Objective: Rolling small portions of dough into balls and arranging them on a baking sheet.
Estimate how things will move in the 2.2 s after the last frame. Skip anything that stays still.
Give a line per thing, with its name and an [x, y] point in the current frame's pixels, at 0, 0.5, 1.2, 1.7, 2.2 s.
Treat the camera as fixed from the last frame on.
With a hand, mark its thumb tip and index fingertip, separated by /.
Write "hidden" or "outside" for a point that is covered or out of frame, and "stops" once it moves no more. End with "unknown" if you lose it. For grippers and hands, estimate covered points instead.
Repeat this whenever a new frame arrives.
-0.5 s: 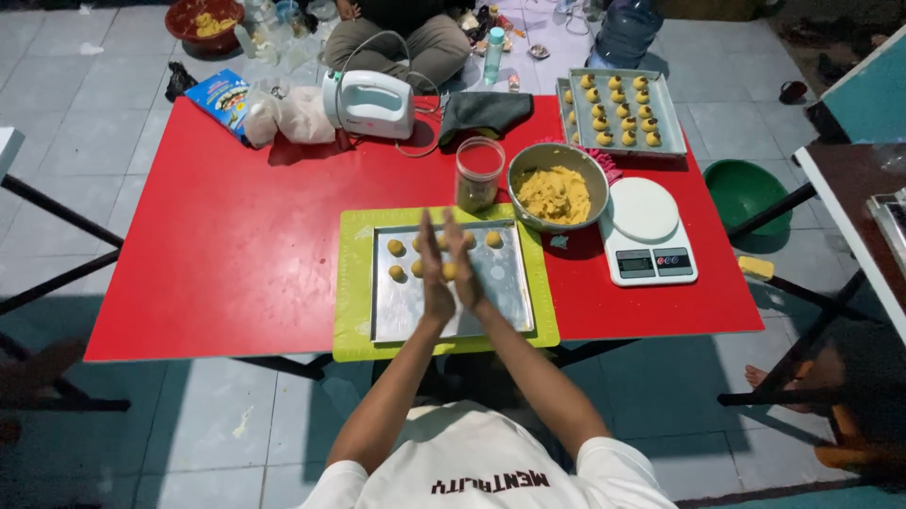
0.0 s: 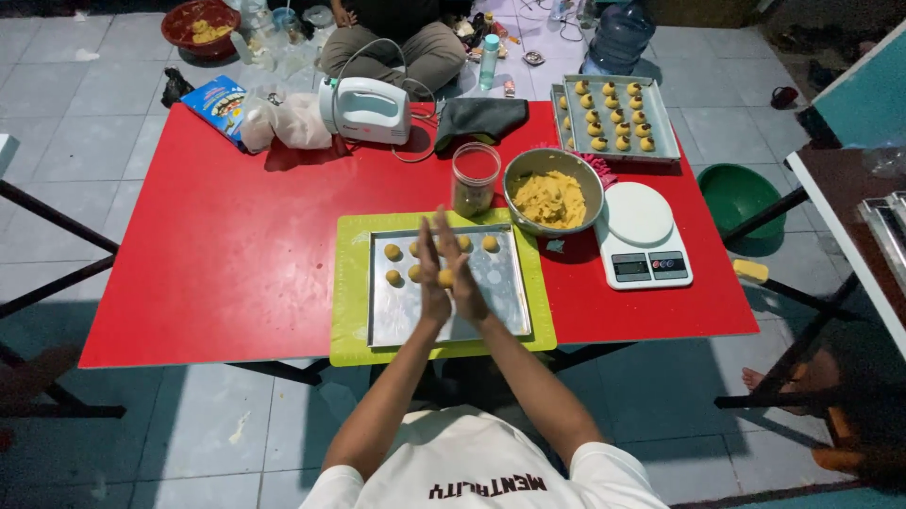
right hand: [466, 256]/[437, 216] [465, 246]/[437, 243] [446, 272]/[446, 254] [442, 282]/[441, 259] [498, 225]/[498, 217]

